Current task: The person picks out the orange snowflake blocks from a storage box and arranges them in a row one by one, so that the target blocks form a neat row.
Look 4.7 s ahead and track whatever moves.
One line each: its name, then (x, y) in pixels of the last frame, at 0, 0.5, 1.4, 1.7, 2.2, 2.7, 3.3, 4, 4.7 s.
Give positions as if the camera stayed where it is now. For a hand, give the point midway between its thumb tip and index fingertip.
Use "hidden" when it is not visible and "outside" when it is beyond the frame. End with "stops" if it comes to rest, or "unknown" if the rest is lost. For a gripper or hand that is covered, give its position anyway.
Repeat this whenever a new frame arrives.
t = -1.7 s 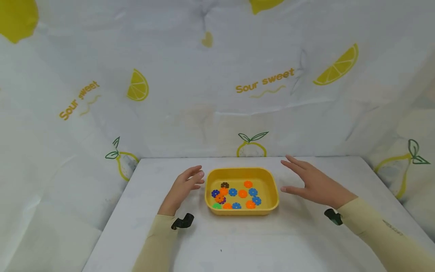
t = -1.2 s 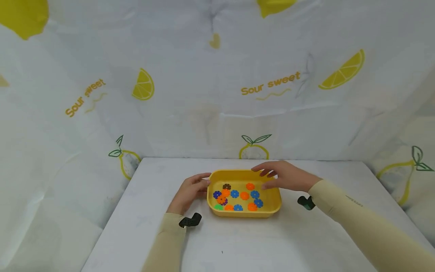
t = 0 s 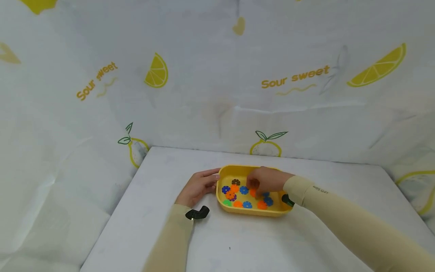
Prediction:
orange snowflake block: (254, 193) (254, 193) (261, 186) (279, 184) (308, 192) (310, 195) (310, 196) (311, 197) (313, 200)
right hand: (256, 195) (258, 196) (266, 189) (284, 187) (313, 195) (315, 197) (315, 199) (316, 199) (283, 190)

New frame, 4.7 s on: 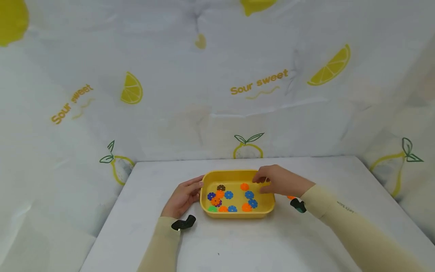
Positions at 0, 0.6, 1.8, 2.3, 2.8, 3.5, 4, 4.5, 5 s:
orange snowflake block: (247, 207) (247, 207) (245, 204) (253, 192) (263, 182) (296, 185) (301, 189) stops
right hand: (262, 189) (249, 206) (251, 206) (257, 196) (267, 185) (299, 187) (305, 192) stops

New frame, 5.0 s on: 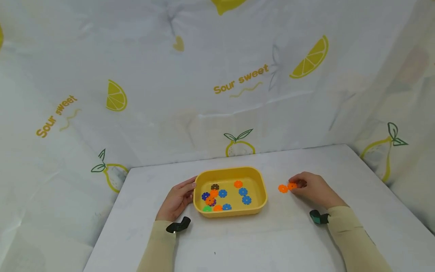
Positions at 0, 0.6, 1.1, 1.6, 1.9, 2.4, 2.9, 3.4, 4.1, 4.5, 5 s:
orange snowflake block: (238, 184) (238, 184) (238, 184) (238, 184) (238, 184) (235, 186) (232, 187) (229, 188) (228, 188) (236, 178) (258, 170)
right hand: (297, 188) (297, 188) (269, 172) (240, 181) (240, 185) (238, 184) (236, 186) (234, 189) (234, 189) (239, 183) (262, 172)

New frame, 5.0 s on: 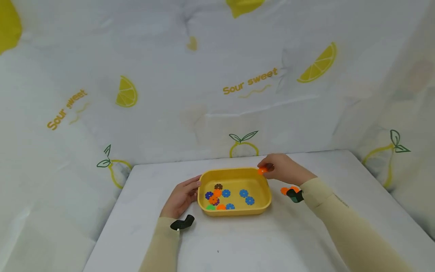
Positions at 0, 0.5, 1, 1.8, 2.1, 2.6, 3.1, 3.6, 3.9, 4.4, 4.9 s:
orange snowflake block: (262, 171) (289, 180) (301, 186) (304, 187) stops
right hand: (267, 173) (293, 180) (305, 188) (309, 190) (308, 190) (308, 190) (308, 189) (289, 180) (251, 179) (222, 205) (222, 209)

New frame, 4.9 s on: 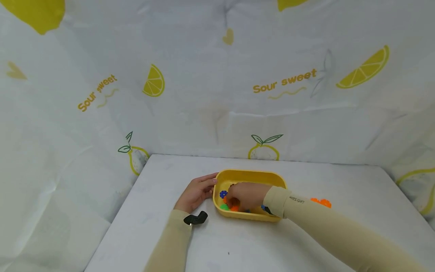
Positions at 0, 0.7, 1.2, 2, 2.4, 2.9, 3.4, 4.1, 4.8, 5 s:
orange snowflake block: (235, 209) (236, 199) (246, 186) (305, 188) (325, 193) (339, 198) (338, 200) (338, 200) (340, 203) (340, 203)
right hand: (238, 212) (239, 203) (252, 190) (310, 190) (331, 196) (344, 201) (344, 203) (343, 203) (292, 181) (267, 182)

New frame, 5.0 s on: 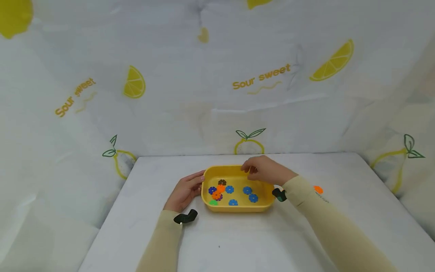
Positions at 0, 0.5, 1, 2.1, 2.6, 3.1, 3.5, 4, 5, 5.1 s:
orange snowflake block: (221, 189) (221, 189) (220, 189) (224, 180) (236, 176) (273, 172) (304, 178) (322, 183) (328, 187) (328, 187)
right hand: (250, 176) (223, 190) (222, 192) (228, 183) (240, 177) (278, 174) (309, 180) (329, 184) (335, 189) (334, 189)

